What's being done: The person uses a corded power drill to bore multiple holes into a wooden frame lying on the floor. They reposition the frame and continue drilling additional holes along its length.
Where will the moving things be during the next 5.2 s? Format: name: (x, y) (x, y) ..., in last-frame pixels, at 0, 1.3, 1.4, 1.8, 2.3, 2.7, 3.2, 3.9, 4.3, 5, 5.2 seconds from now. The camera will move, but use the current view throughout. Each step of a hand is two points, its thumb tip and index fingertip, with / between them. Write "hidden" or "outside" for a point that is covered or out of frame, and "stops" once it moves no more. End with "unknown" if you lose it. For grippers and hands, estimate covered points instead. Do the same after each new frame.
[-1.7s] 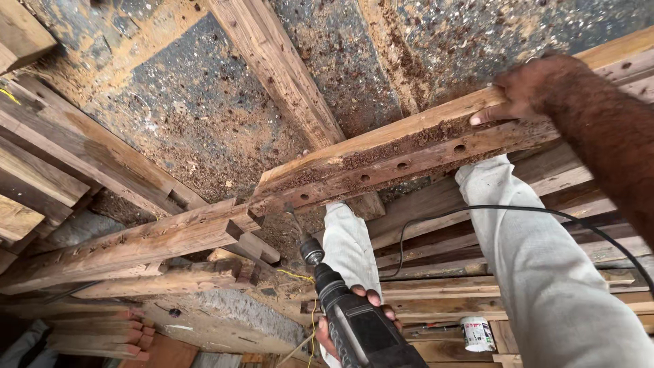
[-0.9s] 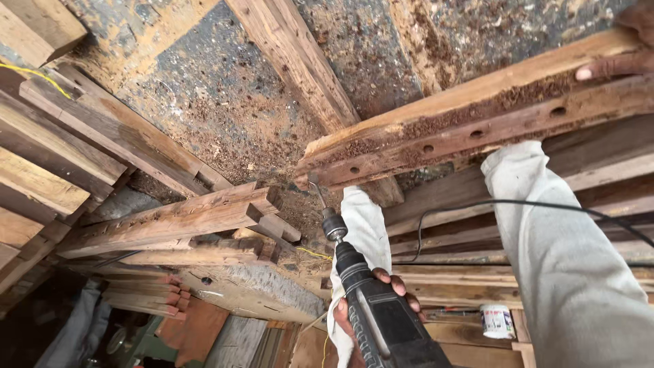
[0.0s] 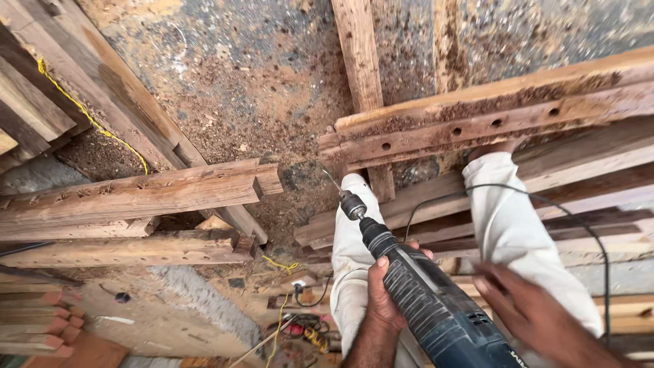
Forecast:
blue corded power drill: (424, 296) (487, 301) (485, 302) (484, 303) (485, 306) (476, 298) (486, 288) (485, 295) (478, 280) (469, 277) (472, 273)
left hand: (381, 252)/(416, 240) (440, 229)/(481, 235) (440, 231)/(480, 236) (438, 231)/(480, 236) (440, 229)/(481, 235) (426, 225)/(452, 233) (486, 313)/(471, 290) (479, 311)/(468, 287) (481, 303)/(465, 275) (466, 293)/(455, 269) (470, 295)/(458, 269)
right hand: (477, 280)/(475, 255) outside/(563, 347) outside/(563, 347) outside/(557, 346) outside/(555, 350) outside/(544, 332) outside/(509, 308) outside/(511, 311) outside/(505, 305) (510, 363)/(507, 299) (512, 361)/(508, 299)

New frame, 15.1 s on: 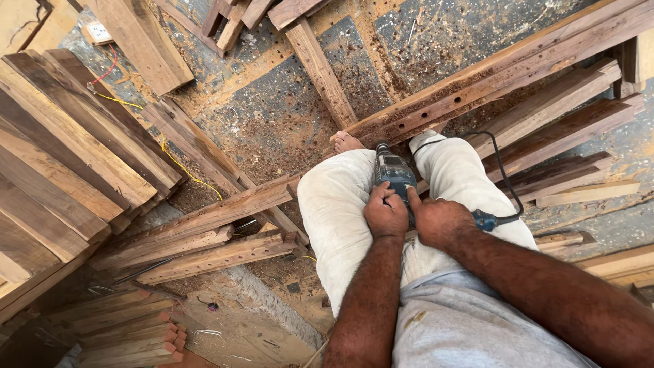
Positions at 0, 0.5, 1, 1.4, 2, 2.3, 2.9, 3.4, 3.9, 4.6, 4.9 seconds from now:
blue corded power drill: (395, 177) (395, 176) (394, 177) (394, 176) (398, 193) (398, 183) (395, 180) (390, 173) (391, 183) (452, 187) (482, 189)
left hand: (389, 195)/(388, 184) (391, 196)/(389, 188) (390, 196)/(389, 184) (390, 187)/(382, 180) (393, 199)/(382, 189) (393, 184)/(382, 176) (392, 179)/(380, 179) (388, 181)/(377, 182) (393, 186)/(379, 181) (456, 208)/(420, 184) (492, 207)/(448, 178)
right hand: (425, 223)/(413, 189) (425, 224)/(413, 189) (425, 220)/(413, 188) (424, 221)/(414, 186) (435, 234)/(416, 199) (432, 221)/(417, 187) (429, 216)/(416, 184) (427, 205)/(411, 174) (428, 221)/(414, 188) (479, 261)/(477, 216) (495, 262)/(504, 215)

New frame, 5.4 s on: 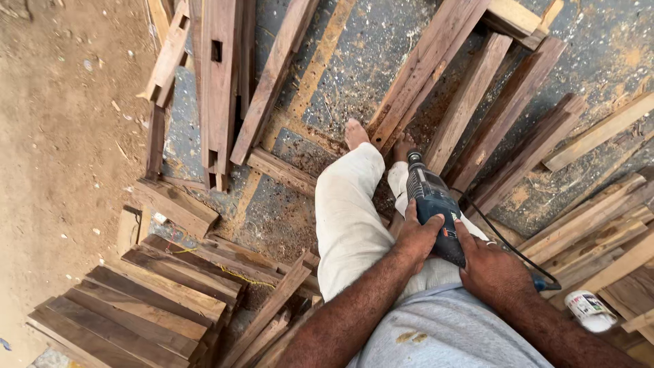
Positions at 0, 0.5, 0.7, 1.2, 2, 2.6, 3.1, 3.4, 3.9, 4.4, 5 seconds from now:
blue corded power drill: (432, 202) (451, 199) (458, 204) (472, 206) (436, 202) (429, 198) (427, 195) (426, 195) (421, 195) (412, 181) (414, 167)
left hand: (443, 220)/(413, 204) (458, 220)/(428, 199) (465, 221)/(434, 200) (477, 225)/(445, 205) (442, 191)/(425, 200) (435, 190)/(417, 199) (434, 191)/(412, 201) (432, 191)/(412, 201) (423, 186)/(408, 198) (430, 192)/(416, 181) (425, 189)/(415, 181)
right hand: (466, 273)/(464, 226) (474, 276)/(481, 226) (479, 278)/(488, 229) (486, 277)/(498, 232) (466, 267)/(472, 219) (466, 262)/(471, 216) (461, 261)/(466, 212) (461, 261)/(464, 212) (455, 256)/(454, 207) (445, 244)/(450, 204) (441, 235)/(445, 202)

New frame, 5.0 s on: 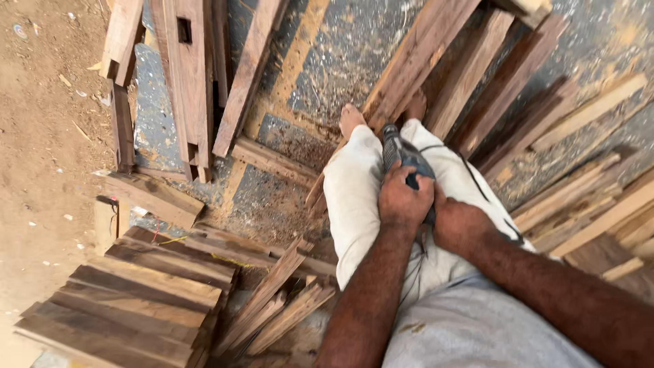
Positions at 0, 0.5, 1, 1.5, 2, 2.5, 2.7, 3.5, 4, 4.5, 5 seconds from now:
blue corded power drill: (407, 164) (408, 177) (404, 170) (406, 175) stops
left hand: (419, 188)/(408, 178) (412, 182)/(405, 177) (409, 193)/(405, 186) (405, 188)/(402, 179) (403, 191)/(401, 180) stops
right hand: (433, 234)/(438, 199) (428, 233)/(435, 191) (433, 233)/(431, 193) (427, 233)/(430, 191) (423, 234)/(427, 192) stops

